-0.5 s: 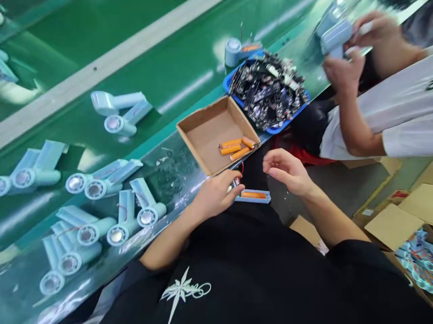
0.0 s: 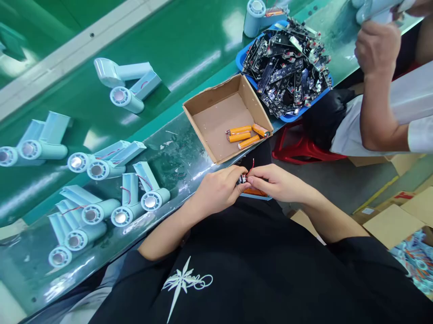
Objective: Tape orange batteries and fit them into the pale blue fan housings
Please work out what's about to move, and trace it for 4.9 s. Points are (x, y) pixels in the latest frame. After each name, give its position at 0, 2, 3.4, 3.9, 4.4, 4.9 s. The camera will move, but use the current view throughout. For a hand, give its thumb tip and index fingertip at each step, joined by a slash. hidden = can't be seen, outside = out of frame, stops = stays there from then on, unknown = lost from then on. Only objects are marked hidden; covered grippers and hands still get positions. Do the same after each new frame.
pale blue fan housing with wired circuit board: (249, 192) (253, 208) (216, 232) (238, 222) (239, 215) (236, 213)
orange battery: (255, 192) (266, 199) (222, 218) (237, 204) (237, 199) (233, 197)
pair of pale blue fan housings: (129, 88) (153, 72) (48, 248) stops
left hand: (248, 183)/(245, 176) (133, 46)/(124, 38) unknown
right hand: (247, 179)/(255, 189) (290, 174)/(280, 189) (235, 183)/(238, 198) (258, 182)/(247, 197) (258, 183)/(249, 200) (246, 195)/(241, 198)

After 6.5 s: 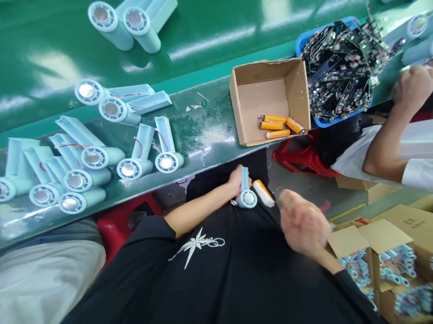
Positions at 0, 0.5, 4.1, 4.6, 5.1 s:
orange battery: (264, 192) (294, 190) hidden hidden hidden
left hand: (250, 165)/(253, 175) (264, 198)/(259, 185) unknown
right hand: (310, 201)/(295, 215) (304, 173)/(294, 180) unknown

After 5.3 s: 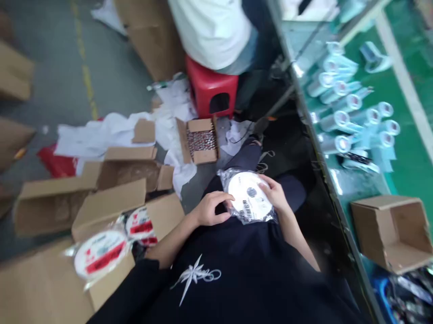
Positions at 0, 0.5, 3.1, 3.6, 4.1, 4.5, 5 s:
white tape roll: (250, 195) (250, 199) (238, 153) (245, 150) (240, 159) (248, 167) (257, 173)
clear plastic tape wrapper: (248, 200) (243, 209) (247, 153) (253, 148) (249, 157) (255, 175) (259, 175)
left hand: (228, 214)/(234, 205) (252, 196)/(253, 192) (240, 154)/(241, 157) (247, 150)/(245, 157) (245, 159)/(245, 162) (258, 169)/(258, 171) (255, 181)/(253, 169)

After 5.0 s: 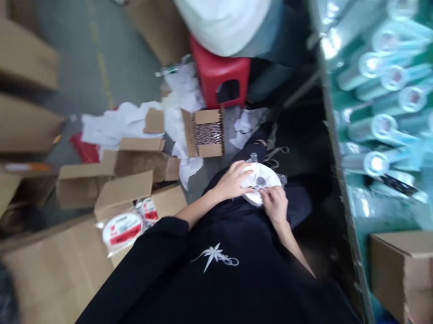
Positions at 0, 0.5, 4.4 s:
white tape roll: (260, 183) (267, 189) outside
clear plastic tape wrapper: (262, 184) (266, 198) hidden
left hand: (257, 191)/(257, 177) (253, 195)/(245, 196) (283, 168)/(300, 146)
right hand: (263, 191)/(264, 193) (276, 194)/(274, 185) outside

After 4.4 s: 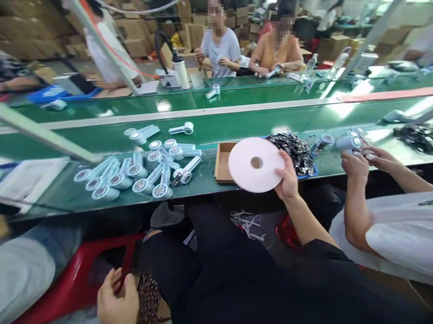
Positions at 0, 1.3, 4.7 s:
pair of pale blue fan housings: (142, 134) (141, 118) hidden
white tape roll: (256, 165) (263, 137) hidden
shallow cardboard tray with orange batteries: (225, 162) (225, 162) (182, 274)
left hand: (134, 274)/(115, 263) (165, 135)/(160, 126) unknown
right hand: (277, 168)/(280, 151) (227, 120)/(226, 114) (186, 259)/(178, 253)

